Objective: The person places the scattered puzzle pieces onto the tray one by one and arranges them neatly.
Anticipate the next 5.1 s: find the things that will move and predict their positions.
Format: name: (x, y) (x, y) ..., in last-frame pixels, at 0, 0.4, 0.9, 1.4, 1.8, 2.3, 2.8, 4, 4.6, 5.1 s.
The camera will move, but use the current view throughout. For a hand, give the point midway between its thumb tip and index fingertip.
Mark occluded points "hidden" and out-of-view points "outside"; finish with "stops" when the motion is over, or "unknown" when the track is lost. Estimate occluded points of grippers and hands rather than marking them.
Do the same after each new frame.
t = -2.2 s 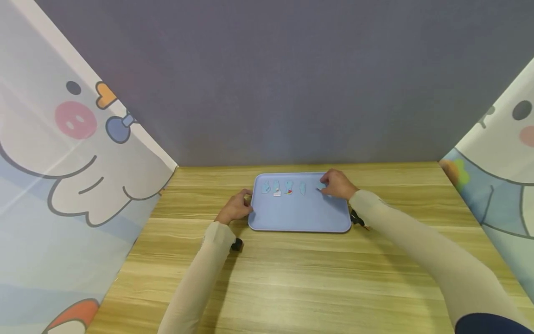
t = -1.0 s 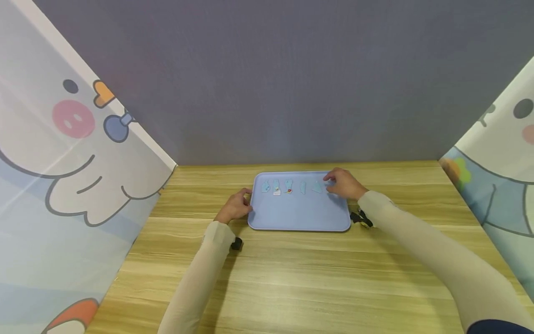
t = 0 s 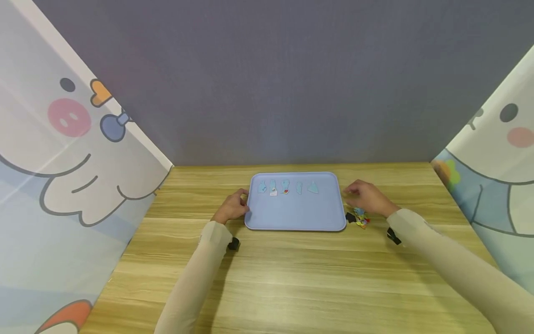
yellow and blue puzzle piece: (360, 216) (360, 216) (360, 216) (360, 214) (352, 211) (333, 208) (309, 210) (268, 213) stops
right hand: (349, 200) (357, 211) (361, 222) (360, 219) (353, 216) (334, 215) (309, 217) (264, 221) (263, 219) (284, 210)

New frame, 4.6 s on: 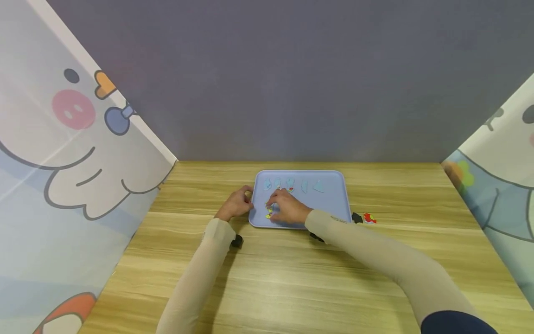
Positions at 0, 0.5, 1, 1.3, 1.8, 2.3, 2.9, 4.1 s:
blue puzzle piece with black back: (357, 218) (357, 218) (357, 218) (357, 218) (357, 218) (357, 217) (358, 216) (347, 202)
right hand: (267, 217) (290, 208) (313, 204) (331, 205) (357, 211) (358, 221) (358, 221) (347, 207)

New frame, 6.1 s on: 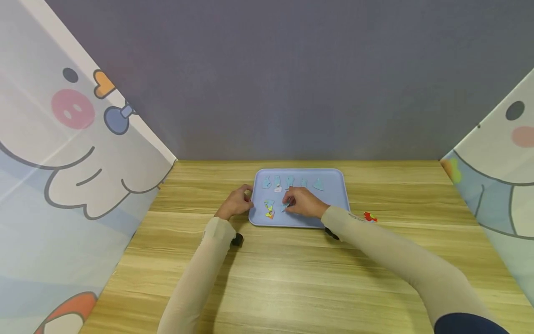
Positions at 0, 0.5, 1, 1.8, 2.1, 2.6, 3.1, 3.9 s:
red patterned puzzle piece: (370, 217) (370, 217) (370, 217) (370, 217) (370, 217) (371, 216) (368, 215) (349, 201)
right hand: (284, 210) (300, 208) (332, 202) (368, 214) (372, 220) (372, 219) (370, 220) (349, 207)

